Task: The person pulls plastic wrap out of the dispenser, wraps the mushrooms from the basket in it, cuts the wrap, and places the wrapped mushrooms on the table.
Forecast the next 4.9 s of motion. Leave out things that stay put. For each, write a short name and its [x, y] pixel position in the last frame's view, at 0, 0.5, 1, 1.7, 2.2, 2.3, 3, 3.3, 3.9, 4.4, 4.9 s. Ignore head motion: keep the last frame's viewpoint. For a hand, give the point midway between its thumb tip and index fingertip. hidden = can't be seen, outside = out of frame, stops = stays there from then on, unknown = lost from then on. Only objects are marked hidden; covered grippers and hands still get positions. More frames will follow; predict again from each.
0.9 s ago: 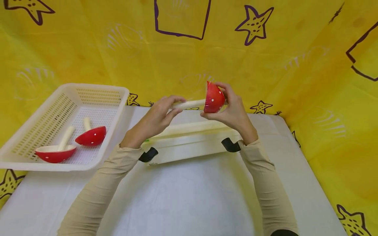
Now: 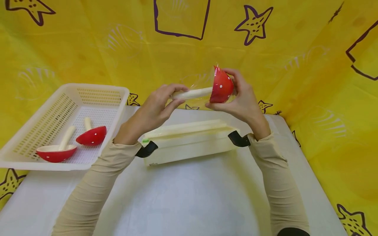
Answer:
red-capped toy mushroom: [214, 88] [215, 96] [218, 113] [218, 153] [213, 182] [212, 185] [204, 189] stops
sheet of clear plastic wrap: [198, 102] [198, 107] [199, 123] [201, 158] [192, 179] [192, 181] [192, 188] [192, 188] [186, 192] stops
left hand: [183, 96] [185, 105] [187, 121] [192, 165] [194, 201] [194, 204] [188, 206] [187, 204] [171, 188] [150, 173] [140, 166]
right hand: [212, 87] [213, 96] [215, 113] [218, 154] [213, 184] [212, 186] [206, 189] [208, 187] [209, 182] stops

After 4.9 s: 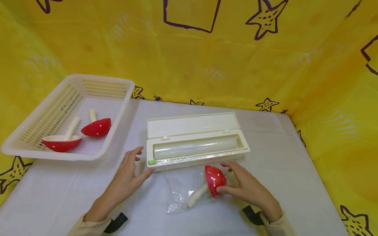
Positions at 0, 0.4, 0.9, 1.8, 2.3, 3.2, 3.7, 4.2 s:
left hand: [145, 160] [151, 160] [154, 157] stops
right hand: [216, 178] [211, 164] [169, 160] [150, 164] [155, 164] [174, 161] [185, 160] [205, 157]

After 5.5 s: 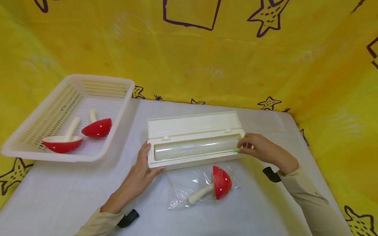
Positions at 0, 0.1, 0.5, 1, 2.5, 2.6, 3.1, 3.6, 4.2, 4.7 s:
red-capped toy mushroom: [217, 185] [217, 185] [217, 185] [217, 185] [217, 185] [217, 185] [217, 185] [187, 156] [190, 156] [189, 160]
white plastic wrap dispenser: [198, 142] [197, 141] [197, 142] [197, 141] [190, 119] stops
sheet of clear plastic wrap: [198, 187] [198, 187] [198, 187] [198, 187] [198, 187] [198, 187] [182, 150] [181, 153] [188, 159] [189, 161]
left hand: [154, 157] [154, 157] [154, 157] [154, 156] [148, 124] [148, 124] [151, 134] [163, 143] [181, 178] [176, 170]
right hand: [238, 154] [240, 153] [246, 151] [248, 150] [235, 130] [235, 129] [207, 152] [199, 154] [201, 156] [198, 159]

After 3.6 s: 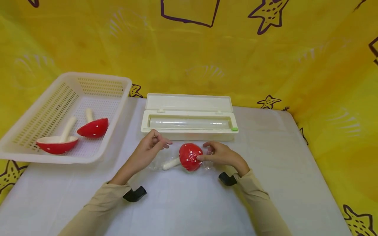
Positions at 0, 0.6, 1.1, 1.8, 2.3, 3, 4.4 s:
red-capped toy mushroom: [187, 158] [189, 158] [188, 162] [189, 163] [188, 157] [191, 164] [193, 162]
sheet of clear plastic wrap: [181, 158] [187, 162] [187, 164] [190, 166] [189, 161] [190, 165] [187, 163]
left hand: [162, 144] [180, 179] [175, 170] [180, 169] [182, 162] [183, 170] [173, 167]
right hand: [199, 154] [200, 156] [198, 160] [197, 153] [201, 164] [196, 165] [189, 163]

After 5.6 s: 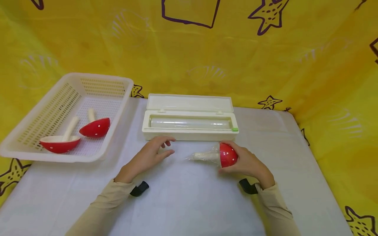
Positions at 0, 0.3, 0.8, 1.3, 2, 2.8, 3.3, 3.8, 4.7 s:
red-capped toy mushroom: [221, 155] [235, 154] [254, 151] [266, 145] [273, 138] [269, 138] stops
sheet of clear plastic wrap: [213, 156] [228, 154] [247, 153] [259, 146] [268, 140] [272, 141] stops
left hand: [172, 147] [165, 135] [157, 126] [156, 126] [155, 129] [154, 126] [155, 125] stops
right hand: [218, 158] [233, 156] [252, 154] [264, 148] [274, 141] [250, 128] [222, 131] [220, 131] [219, 123]

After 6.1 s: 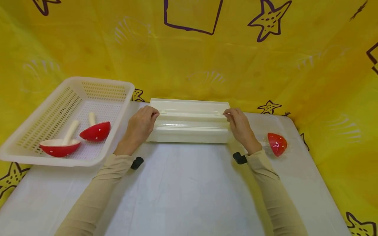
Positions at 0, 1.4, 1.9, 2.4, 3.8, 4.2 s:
left hand: [155, 114] [155, 119] [154, 124] [154, 121] [157, 104] [156, 104]
right hand: [223, 115] [225, 121] [225, 122] [227, 120] [232, 115] [232, 114]

